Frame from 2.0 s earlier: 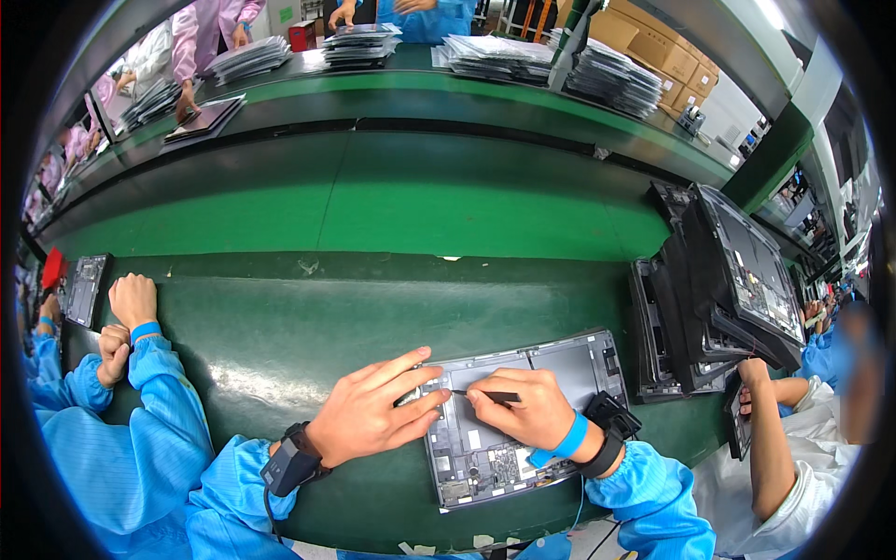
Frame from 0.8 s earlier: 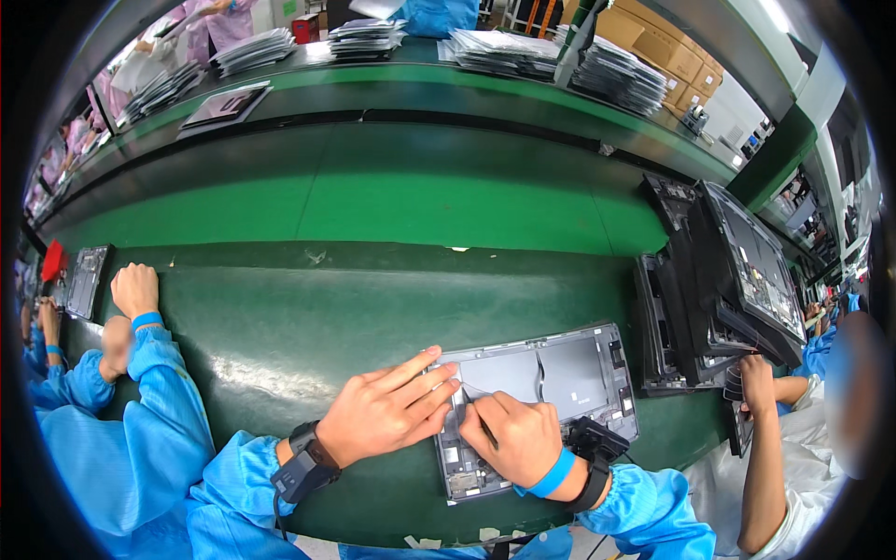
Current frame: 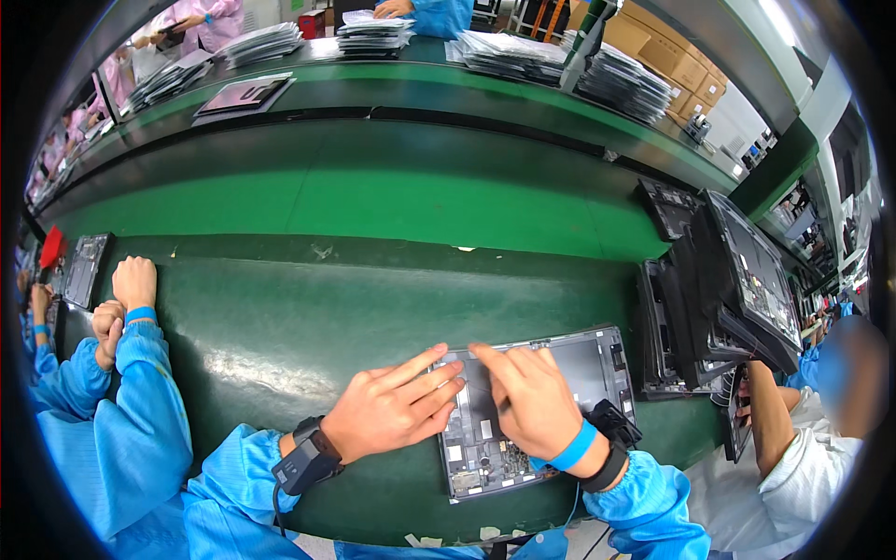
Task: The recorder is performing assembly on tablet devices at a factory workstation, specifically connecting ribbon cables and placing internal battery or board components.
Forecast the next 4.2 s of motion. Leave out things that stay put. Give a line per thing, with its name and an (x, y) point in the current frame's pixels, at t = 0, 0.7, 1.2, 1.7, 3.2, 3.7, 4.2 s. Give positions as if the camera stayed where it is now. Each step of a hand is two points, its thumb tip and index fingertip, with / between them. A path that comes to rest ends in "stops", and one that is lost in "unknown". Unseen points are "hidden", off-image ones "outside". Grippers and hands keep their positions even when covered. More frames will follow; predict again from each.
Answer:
black spudger tool: (487, 428) (488, 438) (500, 378) (506, 380) (513, 449) (516, 433) (516, 444)
left hand: (442, 403)/(458, 385) (448, 406)/(459, 383) (439, 406)/(451, 386) (445, 405)/(454, 384) (442, 400)/(455, 384) (444, 439)/(474, 418) (452, 442)/(472, 426)
right hand: (500, 389)/(479, 350) (493, 419)/(490, 411) (483, 374)/(488, 369) (483, 383)/(478, 375) (487, 437)/(498, 442) (493, 431)/(501, 434) (492, 442)/(501, 443)

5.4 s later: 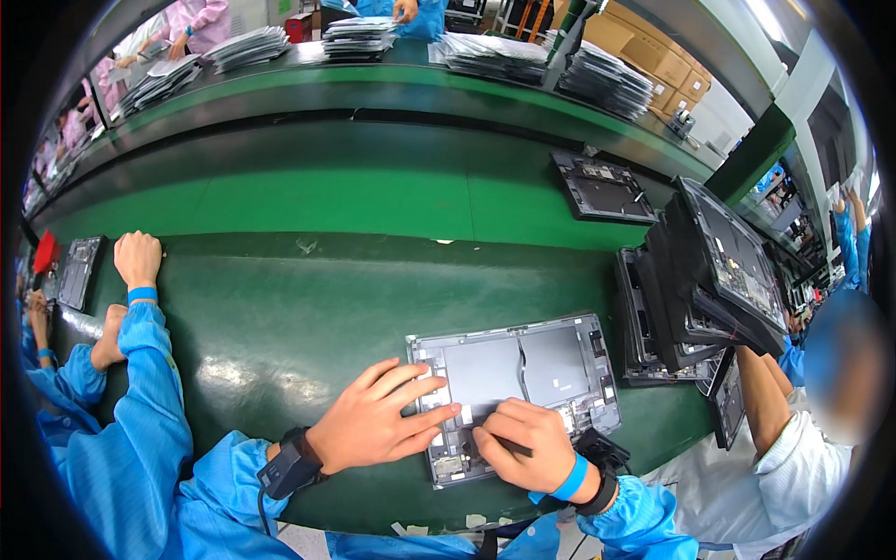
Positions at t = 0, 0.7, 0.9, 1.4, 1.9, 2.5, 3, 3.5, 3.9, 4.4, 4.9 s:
open tablet chassis: (514, 399) (511, 400) (512, 399) (509, 398) (489, 385) (734, 243) (740, 248) stops
open tablet chassis: (603, 188) (603, 188) (603, 188) (603, 188) (603, 188) (603, 188) (603, 188) (603, 188) (603, 188) (603, 188) (528, 174)
black spudger tool: (505, 444) (526, 439) (527, 437) (524, 439) (611, 410) (715, 478) (695, 480) (676, 426) (625, 334) (578, 265) hidden
left hand: (430, 433)/(454, 414) (430, 453)/(453, 432) (431, 452)/(452, 431) (428, 448)/(445, 433) (411, 441)/(395, 387) (651, 193)/(623, 137) (685, 269)/(656, 203) (537, 513)/(549, 451) (536, 507)/(552, 459) (437, 229)/(410, 207) (499, 186)/(465, 173)
right hand: (481, 437)/(490, 438) (505, 431)/(510, 432) (505, 431)/(511, 432) (505, 432)/(513, 432) (599, 389)/(582, 364) (728, 462)/(694, 437) (709, 460)/(657, 442) (687, 397)/(625, 382) (573, 389)/(582, 375) (566, 231)/(543, 220) (599, 177)/(601, 179)

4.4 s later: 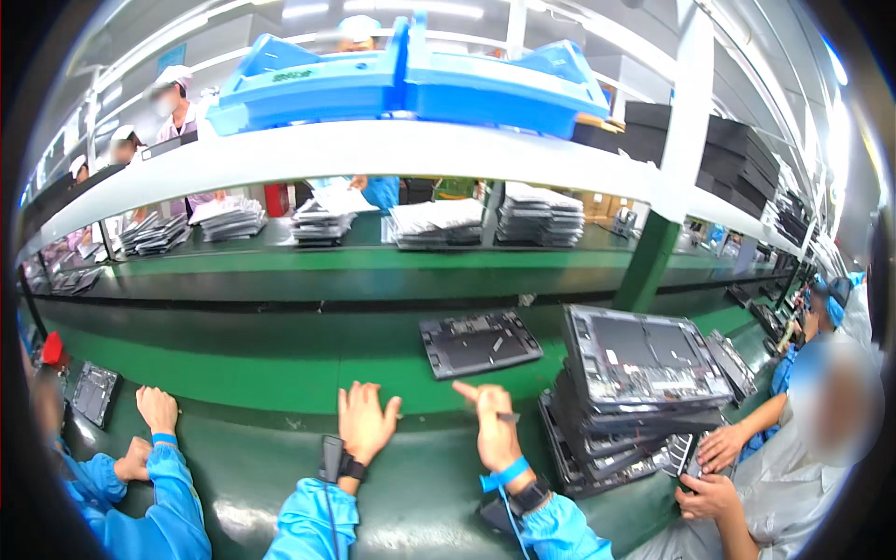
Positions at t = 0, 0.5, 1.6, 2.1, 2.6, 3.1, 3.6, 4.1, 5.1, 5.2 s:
open tablet chassis: (480, 343) (474, 348) (455, 538) (444, 548) (391, 522) (453, 534) (453, 539) (453, 537) (450, 527) (450, 526)
black spudger tool: (504, 417) hidden (549, 488) (538, 470) (557, 482) (547, 489) (483, 546) (483, 549) (463, 555) (461, 557)
left hand: (397, 402)/(375, 386) (443, 360)/(418, 350) (370, 532)/(357, 490) (422, 525)/(388, 506) (337, 513)/(358, 511) outside (406, 551)/(420, 544) (407, 551)/(416, 541) (423, 557)/(419, 549) (423, 556)/(419, 548)
right hand: (485, 395)/(472, 387) (536, 324)/(542, 323) (541, 472)/(532, 485) (518, 462)/(506, 462) (536, 478)/(518, 479) (528, 487)/(523, 485) (471, 551)/(460, 544) (471, 554)/(463, 550) (448, 558)/(442, 550) outside/(440, 552)

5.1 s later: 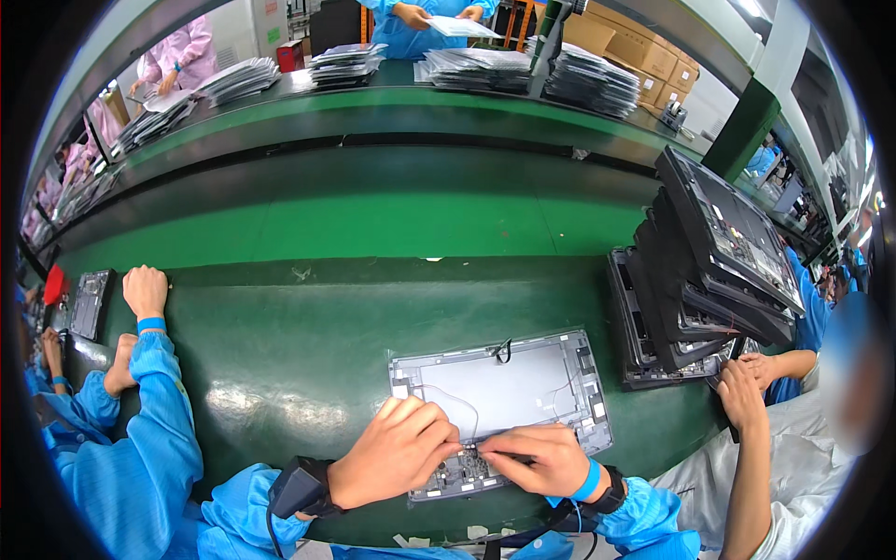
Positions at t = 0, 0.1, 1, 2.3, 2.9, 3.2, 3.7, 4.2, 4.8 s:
black spudger tool: (507, 454) (504, 456) hidden (502, 435) (504, 438) (501, 437) (499, 435) (478, 424) (446, 380)
left hand: (455, 453)/(451, 442) (455, 453)/(451, 441) (449, 456)/(451, 446) (413, 463)/(428, 449) (401, 465)/(413, 458) (396, 471)/(411, 463) (407, 463)/(414, 453) (395, 420)/(398, 394) (400, 423)/(405, 396)
right hand: (488, 457)/(482, 445) (485, 461)/(480, 448) (485, 462)/(477, 448) (486, 440)/(482, 435) (487, 442)/(479, 439) (485, 443)/(480, 439) (485, 444)/(482, 438) (458, 433)/(452, 419) (430, 388)/(427, 378)

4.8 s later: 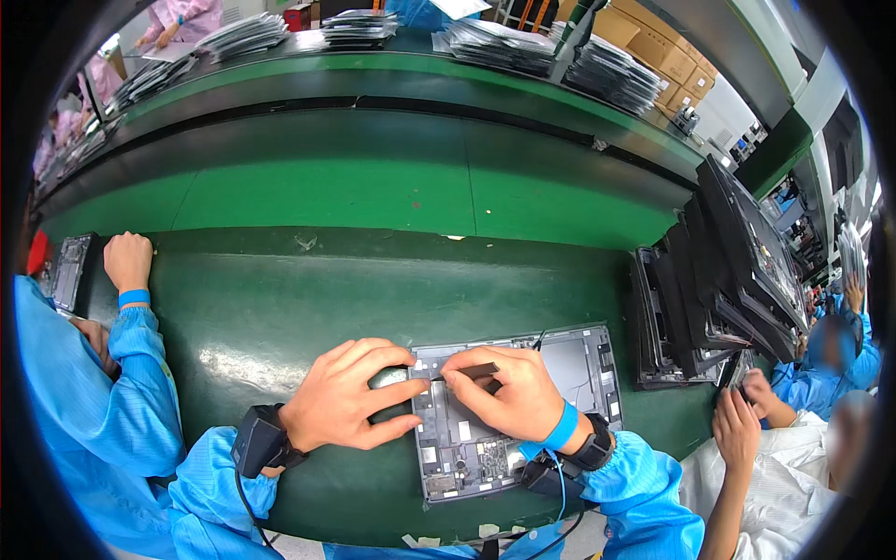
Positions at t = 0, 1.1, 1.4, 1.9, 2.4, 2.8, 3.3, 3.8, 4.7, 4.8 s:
black spudger tool: (469, 372) (468, 378) (476, 374) (482, 373) (476, 373) (479, 372) (474, 380) (457, 395) (488, 367) (479, 368)
left hand: (414, 416)/(422, 388) (415, 391)/(421, 380) (416, 390)/(422, 381) (421, 400)/(431, 386) (411, 397)/(428, 383) (413, 397)/(428, 385) (409, 397)/(428, 385) (423, 407)/(432, 383) (422, 393)/(423, 380) (424, 391)/(422, 380)
right hand: (451, 380)/(448, 369) (459, 382)/(457, 376) (466, 380)/(467, 374) (469, 379)/(463, 371) (462, 381)/(459, 370) (463, 377)/(459, 369) (457, 387)/(455, 376) (449, 397)/(473, 403) (473, 371)/(470, 367) (461, 372)/(456, 359)

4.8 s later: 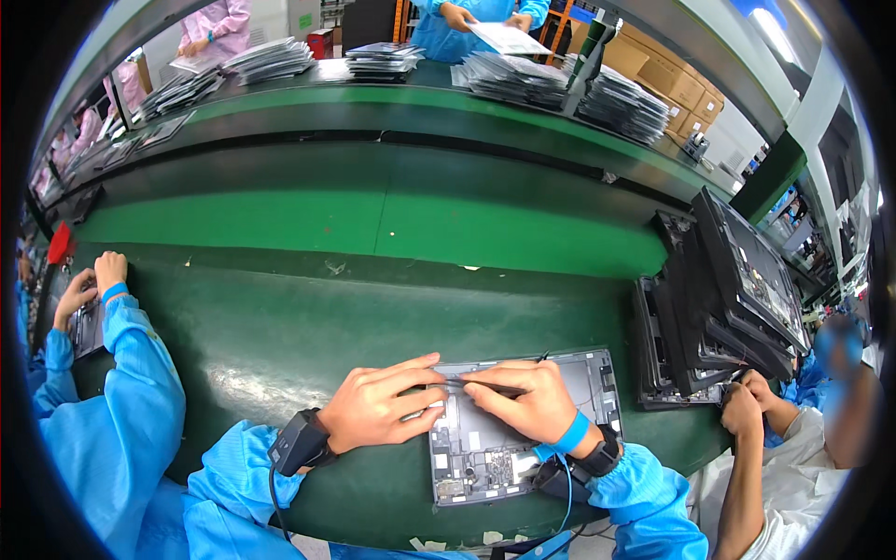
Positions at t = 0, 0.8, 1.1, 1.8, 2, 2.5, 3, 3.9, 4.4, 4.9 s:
black spudger tool: (490, 385) (479, 384) (481, 380) (483, 388) (484, 389) (486, 388) (489, 403) (493, 457) (502, 437) (496, 448)
left hand: (438, 404)/(437, 395) (432, 407)/(441, 397) (433, 404)/(441, 396) (430, 405)/(440, 397) (430, 405)/(440, 397) (429, 405)/(439, 397) (446, 416)/(448, 396) (438, 413)/(453, 394) (440, 443)/(467, 424) (439, 453)/(464, 437)
right hand: (473, 388)/(469, 376) (458, 392)/(455, 388) (463, 387)/(464, 380) (465, 394)/(468, 391) (465, 395)/(467, 391) (472, 393)/(475, 391) (469, 400)/(481, 403) (472, 447)/(485, 454) (485, 433)/(490, 437) (476, 446)/(487, 452)

